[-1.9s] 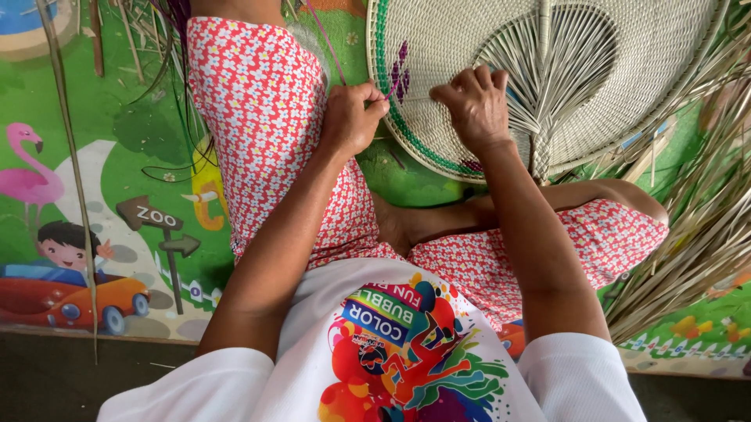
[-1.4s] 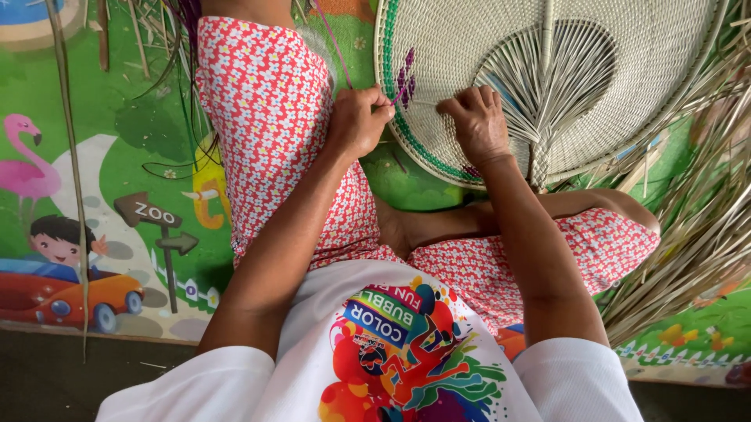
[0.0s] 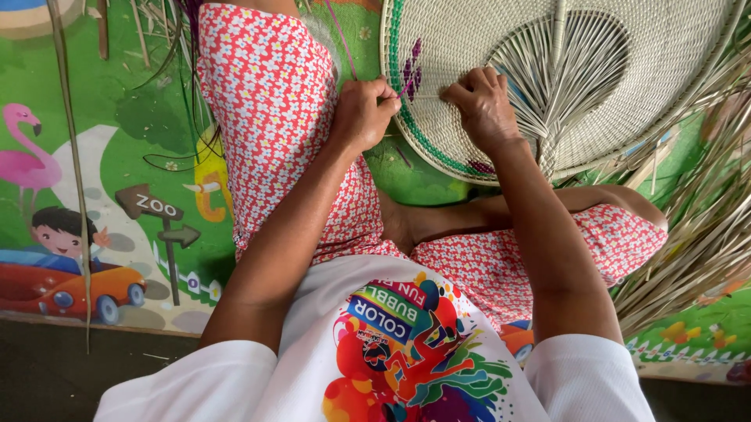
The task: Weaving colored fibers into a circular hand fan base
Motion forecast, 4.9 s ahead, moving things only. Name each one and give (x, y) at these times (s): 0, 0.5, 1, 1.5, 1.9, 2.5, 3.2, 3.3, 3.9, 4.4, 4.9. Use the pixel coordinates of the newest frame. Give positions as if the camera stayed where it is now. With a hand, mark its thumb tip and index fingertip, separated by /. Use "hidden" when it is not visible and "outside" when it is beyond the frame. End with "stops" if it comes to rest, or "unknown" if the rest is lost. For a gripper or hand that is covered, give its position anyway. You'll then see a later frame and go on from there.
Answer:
thin purple fiber strand: (350, 61) (350, 60) (349, 60) (341, 64) (335, 56) (337, 59) (437, 148) (462, 138) (460, 162) (418, 123) (425, 158)
thin wooden weaving needle: (427, 97) (427, 96) (422, 97) (422, 97) (430, 95) (436, 93) (464, 102) stops
left hand: (399, 100)/(392, 107) (400, 99)/(392, 108) (397, 96)/(392, 107) (400, 98)/(386, 91) (396, 96)/(386, 93) (396, 97)/(382, 94) (416, 161)/(408, 166) (357, 142)/(359, 145) (461, 172)/(470, 164) (170, 88)/(187, 87) (443, 165)/(435, 161)
right hand: (451, 95)/(443, 97) (455, 95)/(439, 96) (444, 94)/(436, 95) (441, 92)/(436, 93) (445, 87)/(448, 85) (459, 88)/(452, 86) (484, 128)/(487, 139) (555, 131)/(549, 147) (486, 146)/(468, 163) (630, 155)/(601, 170) (449, 138)/(449, 149)

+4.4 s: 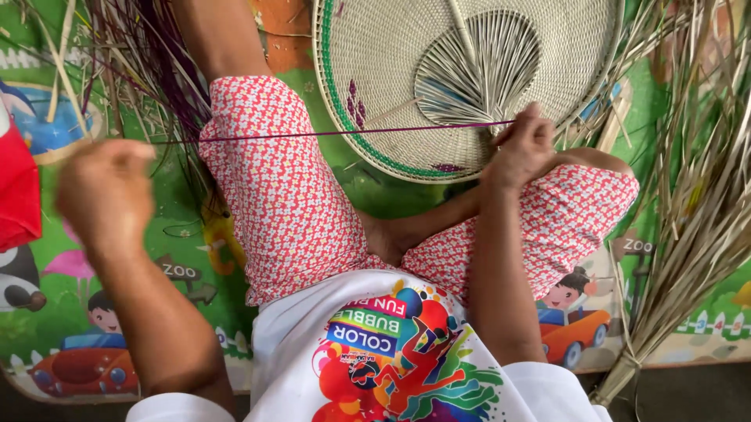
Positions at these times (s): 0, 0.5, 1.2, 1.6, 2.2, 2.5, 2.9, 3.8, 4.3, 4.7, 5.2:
thin purple fiber strand: (334, 132) (362, 163) (309, 186) (246, 150) (224, 150) (230, 152) (230, 149) (234, 157) (240, 162) stops
left hand: (143, 156)/(154, 152) (374, 164)/(370, 163) (366, 162)/(364, 172) (331, 151)/(332, 156) (344, 137)/(342, 141) (344, 136)/(341, 142) (342, 137)/(344, 141) (344, 133)/(344, 136) (349, 136)/(350, 138) (345, 135)/(343, 140) (351, 134)/(347, 140)
right hand: (536, 109)/(521, 130) (377, 142)/(384, 152) (367, 164)/(368, 157) (458, 93)/(460, 92) (399, 112)/(396, 104) stops

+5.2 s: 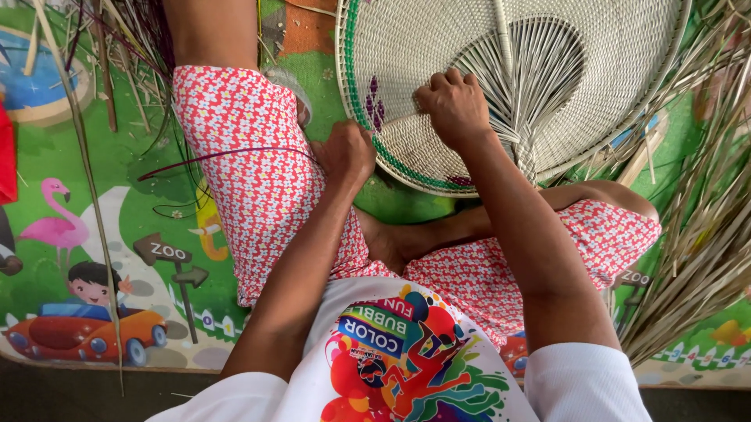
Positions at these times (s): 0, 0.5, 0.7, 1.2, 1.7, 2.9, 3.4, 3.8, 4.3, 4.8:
thin wooden weaving needle: (402, 117) (400, 118) (398, 117) (389, 117) (384, 114) (395, 123) (393, 123) (394, 124) stops
left hand: (366, 131)/(361, 136) (356, 133)/(351, 139) (356, 133)/(354, 136) (354, 128)/(353, 129) (356, 124)/(355, 126) (370, 128)/(356, 127) (371, 126)/(356, 128) (371, 127)/(356, 128) (354, 117)/(356, 130) (385, 131)/(379, 131)
right hand: (425, 110)/(424, 101) (425, 112)/(423, 102) (428, 111)/(422, 101) (433, 107)/(419, 102) (435, 103)/(422, 101) (432, 117)/(423, 116) (431, 117)/(422, 115) (429, 119)/(421, 115) (415, 113)/(420, 104) (393, 116)/(396, 126)

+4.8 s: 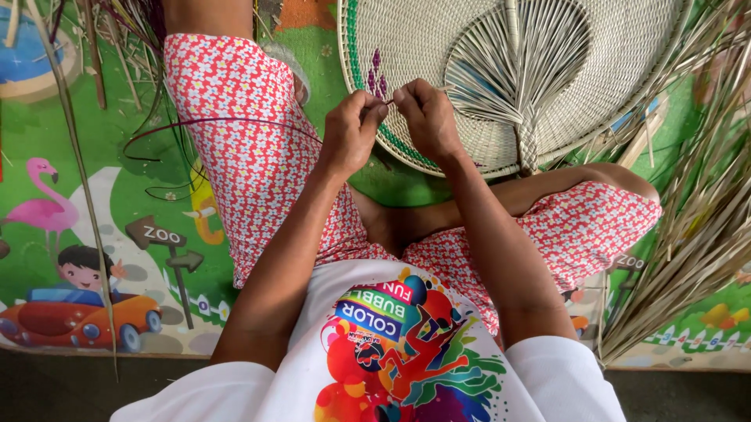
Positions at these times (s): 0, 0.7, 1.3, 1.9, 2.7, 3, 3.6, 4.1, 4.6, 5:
thin purple fiber strand: (241, 118) (241, 110) (225, 102) (228, 113) (248, 157) (252, 165) (257, 165) (266, 159) (534, 68) (499, 95)
thin wooden weaving needle: (405, 98) (414, 94) (402, 101) (401, 101) (403, 101) (406, 100) (434, 60) (386, 88) (720, 25) (409, 97)
left hand: (388, 108)/(382, 107) (383, 120)/(377, 129) (361, 114)/(357, 122) (356, 113)/(359, 119) (360, 114)/(358, 110) (367, 111)/(360, 107) (366, 113)/(357, 106) (361, 106)/(357, 104) (362, 105)/(362, 104) (357, 101)/(342, 99)
right hand: (397, 93)/(399, 103) (448, 65)/(450, 79) (420, 92)/(423, 91) (432, 92)/(424, 86) (435, 92)/(427, 85) (438, 90)/(431, 84) (453, 87)/(446, 69) (395, 99)/(407, 102) (719, 16)/(731, 21) (412, 115)/(421, 100)

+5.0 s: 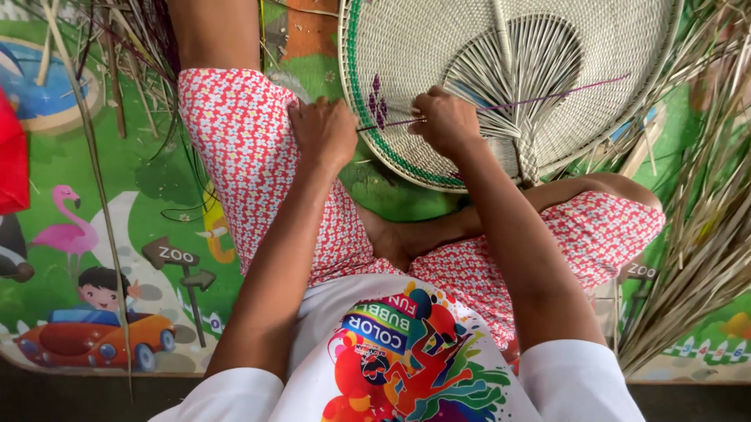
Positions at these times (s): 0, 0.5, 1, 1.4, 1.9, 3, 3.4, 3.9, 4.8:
thin purple fiber strand: (493, 107) (406, 116) (400, 119) (399, 122) (398, 114) stops
thin wooden weaving needle: (406, 113) (403, 106) (391, 107) (395, 109) (391, 103) (392, 100) stops
left hand: (356, 118)/(342, 117) (349, 133)/(345, 136) (361, 138)/(349, 138) (354, 146)/(348, 150) (356, 170)/(351, 136) (378, 177)/(366, 131) stops
right hand: (410, 130)/(417, 115) (409, 122)/(415, 111) (404, 119)/(404, 117) (402, 118)/(405, 117) (399, 115)/(406, 115) (400, 114)/(406, 115) (404, 106)/(407, 113) stops

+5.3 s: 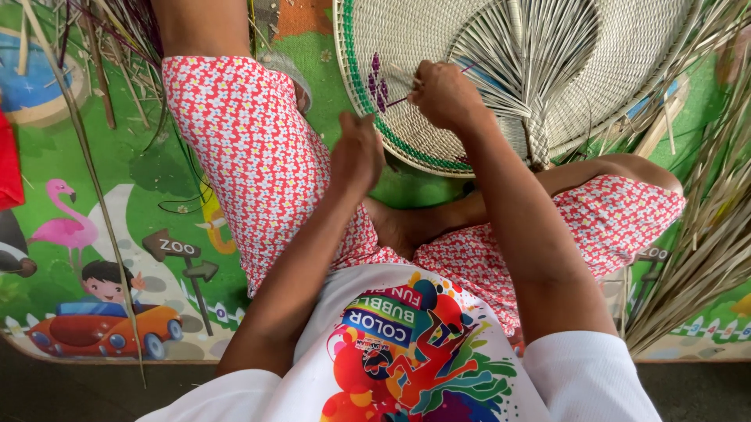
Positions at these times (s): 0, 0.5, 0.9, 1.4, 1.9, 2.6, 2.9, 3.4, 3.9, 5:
thin purple fiber strand: (407, 97) (419, 94) (418, 92) (421, 94) (425, 87) (410, 114) (400, 140) (348, 109) (193, 66) (277, 74)
thin wooden weaving needle: (405, 76) (434, 67) (433, 67) (438, 67) (443, 73) (455, 103) (460, 120) (549, 107) (491, 111) (425, 114)
left hand: (374, 127)/(371, 118) (368, 109)/(362, 108) (367, 110)/(360, 108) (383, 109)/(373, 114) (372, 99)/(375, 101) (410, 121)/(402, 116) (380, 137)/(365, 147) (176, 109)/(165, 116) outside/(25, 115) (359, 120)/(359, 124)
right hand: (414, 92)/(418, 93) (441, 84)/(436, 88) (443, 83)/(436, 88) (436, 90)/(438, 86) (447, 94)/(432, 96) (419, 119)/(424, 124) (416, 141)/(428, 143) (500, 111)/(514, 122) (462, 110)/(460, 118) (433, 114)/(436, 114)

